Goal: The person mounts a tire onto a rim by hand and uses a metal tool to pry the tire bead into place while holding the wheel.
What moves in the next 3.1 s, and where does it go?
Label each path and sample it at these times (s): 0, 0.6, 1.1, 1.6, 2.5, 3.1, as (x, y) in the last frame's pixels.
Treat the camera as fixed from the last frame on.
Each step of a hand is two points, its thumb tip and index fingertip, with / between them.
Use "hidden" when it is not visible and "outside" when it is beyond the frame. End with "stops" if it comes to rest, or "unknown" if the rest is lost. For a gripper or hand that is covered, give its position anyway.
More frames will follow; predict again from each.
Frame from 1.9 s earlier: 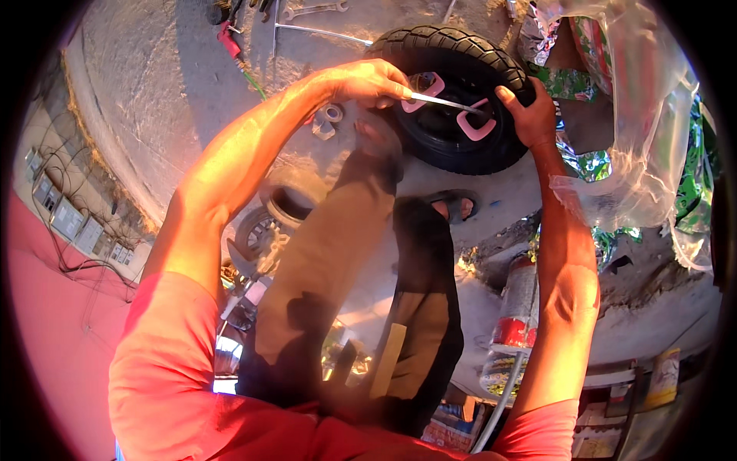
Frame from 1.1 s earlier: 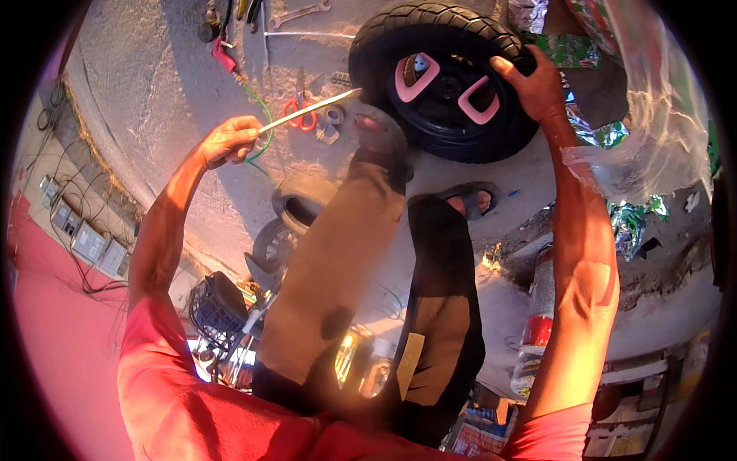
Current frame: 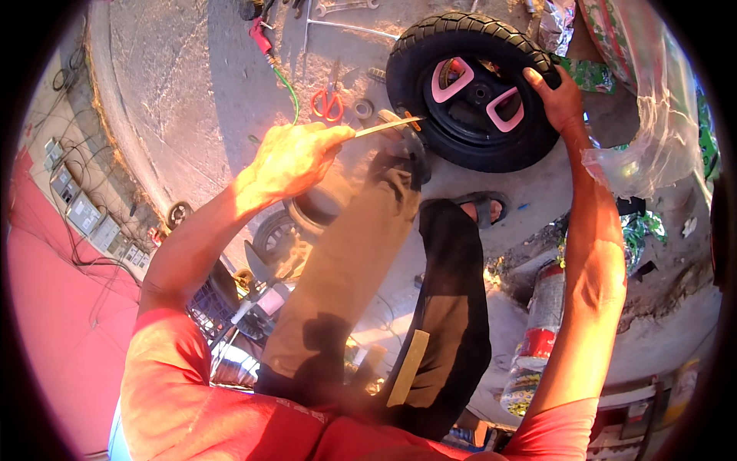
black tire on black and pink rim: (476, 92) (476, 92) (479, 93) (485, 95) (496, 92) (498, 94)
flat metal tire lever: (368, 130) (387, 104) (398, 20) (375, 1) (418, 16) (502, 134)
left hand: (332, 147)/(346, 133) (342, 115)/(360, 100) (411, 19)/(399, 19) (393, 42)/(390, 53) (398, 52)/(398, 58) (485, 164)/(486, 172)
right hand: (525, 72)/(541, 67) (525, 70)/(539, 68) (524, 68)/(540, 66) (505, 52)/(525, 48) (510, 42)/(534, 30) (519, 45)/(534, 47)

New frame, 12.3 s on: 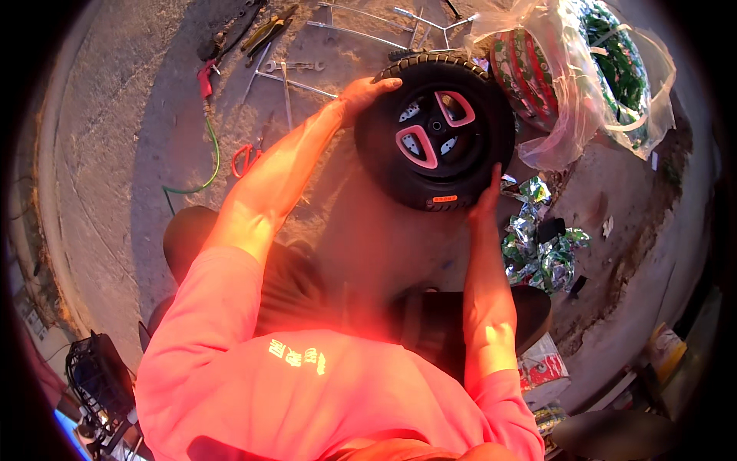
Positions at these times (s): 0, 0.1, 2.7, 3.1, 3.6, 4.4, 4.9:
black tire on black and pink rim: (435, 130) (432, 130) (391, 131) (383, 139) (382, 131) (392, 135) (391, 138)
flat metal tire lever: (287, 96) (287, 96) (287, 96) (287, 96) (287, 96) (418, 147) (402, 142)
left hand: (400, 80)/(404, 85) (390, 85)/(396, 90) (362, 119)/(332, 95) (368, 122)/(342, 97) (371, 137)/(346, 108) (361, 116)/(343, 97) (362, 112)/(343, 92)
right hand: (498, 166)/(480, 157) (496, 162)/(478, 154) (356, 211)/(367, 176) (329, 97)/(340, 96) (294, 120)/(304, 122) (455, 174)/(457, 183) (425, 161)/(427, 168)

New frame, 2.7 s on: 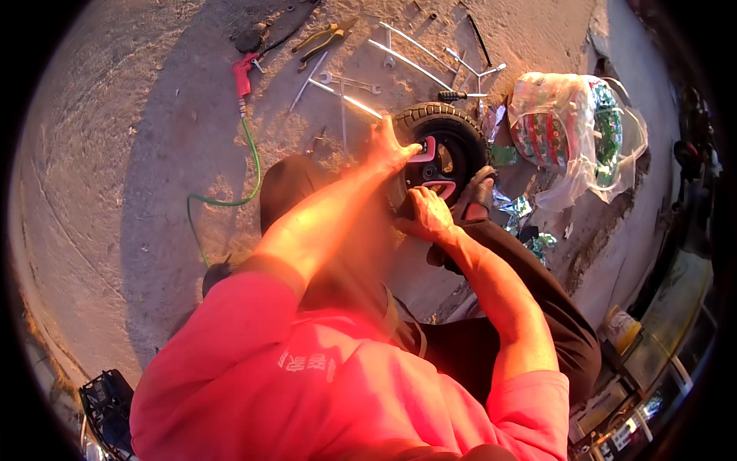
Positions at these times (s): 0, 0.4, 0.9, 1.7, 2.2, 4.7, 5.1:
flat metal tire lever: (343, 121) (343, 121) (332, 107) (471, 184) (452, 175) stops
left hand: (416, 147)/(387, 118) (423, 152)/(395, 121) (423, 164)/(397, 132) (420, 147)/(396, 122) (422, 144)/(397, 118) (422, 135)/(401, 117) (430, 135)/(407, 116)
right hand: (403, 224)/(409, 194) (401, 128)/(405, 126) (336, 132)/(342, 133) (490, 204)/(487, 209) (465, 189)/(461, 193) (448, 179)/(452, 191) (444, 179)/(446, 190)

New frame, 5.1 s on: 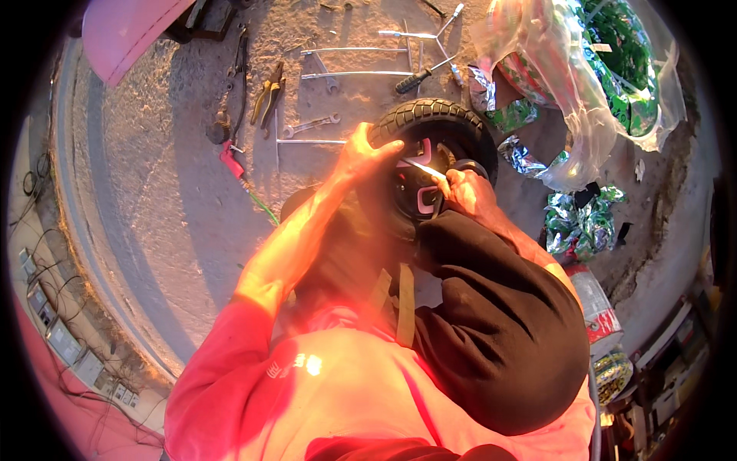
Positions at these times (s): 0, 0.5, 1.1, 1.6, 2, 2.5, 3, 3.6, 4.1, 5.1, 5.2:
flat metal tire lever: (438, 174) (443, 187) (436, 190) (438, 189) (429, 199) (430, 200) (424, 202) (416, 197) (418, 189) (372, 164) (370, 165)
left hand: (399, 144)/(376, 129) (398, 146)/(377, 112) (402, 134)/(377, 119) (403, 134)/(378, 120) (399, 137)/(377, 123) (398, 143)/(376, 129) (399, 140)/(379, 126) (396, 144)/(376, 131) stops
right hand: (438, 180)/(451, 187) (464, 194)/(451, 206) (451, 201)/(449, 209) (448, 198)/(449, 205) (439, 208)/(438, 220) (444, 207)/(442, 216) (432, 207)/(427, 218) (422, 206)/(418, 217) (430, 191)/(428, 205) (367, 169)/(366, 177) (360, 170)/(359, 177)

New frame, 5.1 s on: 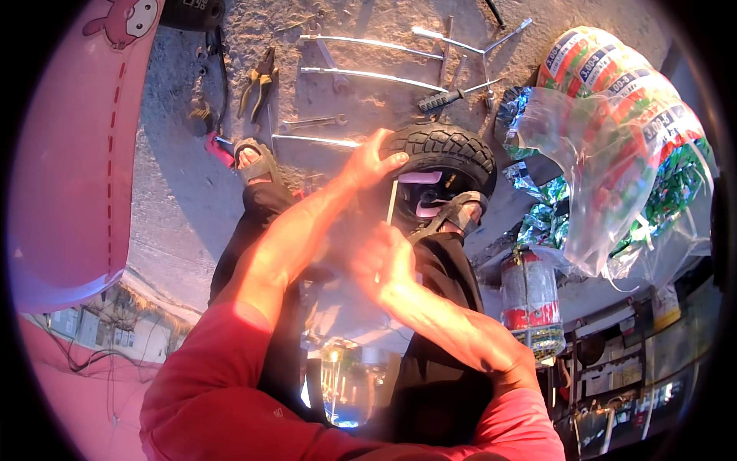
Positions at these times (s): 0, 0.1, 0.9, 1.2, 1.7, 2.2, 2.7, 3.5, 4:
flat metal tire lever: (389, 221) (387, 220) (371, 209) (385, 224) (382, 208) (363, 200) (409, 211) (408, 221) (432, 223)
left hand: (406, 160)/(395, 137) (403, 157)/(391, 135) (400, 155)/(384, 137) (400, 158)/(385, 139) (401, 153)/(385, 130) (401, 159)/(385, 139) (434, 154)/(411, 114) (424, 157)/(407, 117) (431, 159)/(416, 117)
right hand: (384, 223)/(384, 238) (377, 221)/(377, 235) (357, 204)/(351, 209) (381, 228)/(370, 236) (376, 200)/(363, 208) (375, 160)/(359, 172) (407, 207)/(394, 210) (400, 227)/(389, 227) (433, 237)/(425, 238)

